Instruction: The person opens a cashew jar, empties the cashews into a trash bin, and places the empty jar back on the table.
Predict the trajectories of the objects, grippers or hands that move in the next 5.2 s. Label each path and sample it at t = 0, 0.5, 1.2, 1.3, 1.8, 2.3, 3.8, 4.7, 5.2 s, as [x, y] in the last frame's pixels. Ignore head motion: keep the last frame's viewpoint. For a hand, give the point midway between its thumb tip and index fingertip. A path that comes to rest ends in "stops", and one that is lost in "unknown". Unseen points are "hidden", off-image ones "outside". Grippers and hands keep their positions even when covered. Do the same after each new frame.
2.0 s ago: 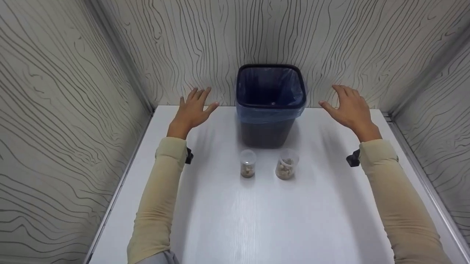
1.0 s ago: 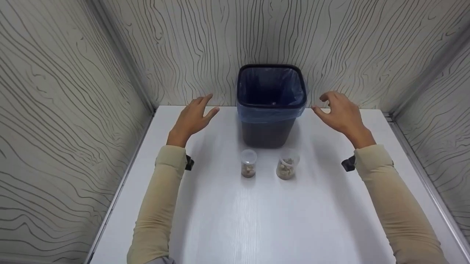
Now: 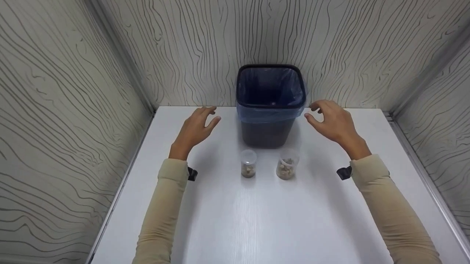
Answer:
left hand: [224, 120] [226, 125] [228, 130] [229, 131] [232, 136] [235, 141] [244, 157] [250, 164] [255, 166]
right hand: [315, 119] [307, 123] [296, 128] [294, 128] [283, 134] [275, 138] [263, 150] [256, 156] [254, 159]

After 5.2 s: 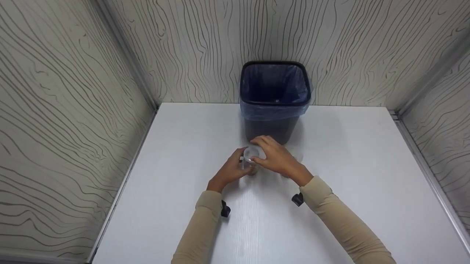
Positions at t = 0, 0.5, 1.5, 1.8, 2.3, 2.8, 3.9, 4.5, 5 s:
small clear plastic cashew jar: [250, 164] [250, 163] [249, 163] [249, 163] [248, 161] [250, 159] [251, 155] stops
right hand: [257, 157] [256, 158] [256, 161] [255, 161] [255, 160] [256, 157] [261, 146] stops

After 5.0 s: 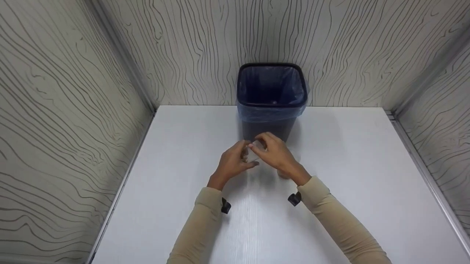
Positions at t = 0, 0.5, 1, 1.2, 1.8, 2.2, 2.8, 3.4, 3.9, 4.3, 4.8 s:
right hand: [258, 150] [258, 151] [258, 150] [257, 149] [257, 150] [258, 150] [262, 143] [266, 141] [263, 145] stops

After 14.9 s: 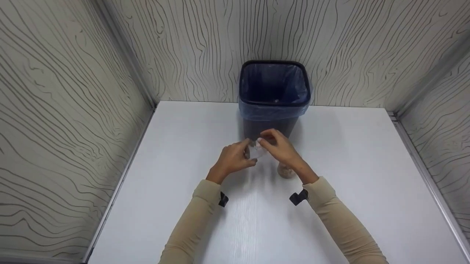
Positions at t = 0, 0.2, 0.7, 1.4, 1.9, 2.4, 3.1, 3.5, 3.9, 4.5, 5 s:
clear round jar lid: [261, 145] [261, 146] [261, 147] [261, 144] [262, 142] [262, 141] [263, 140] [264, 138] [266, 137] [268, 136] [270, 136]

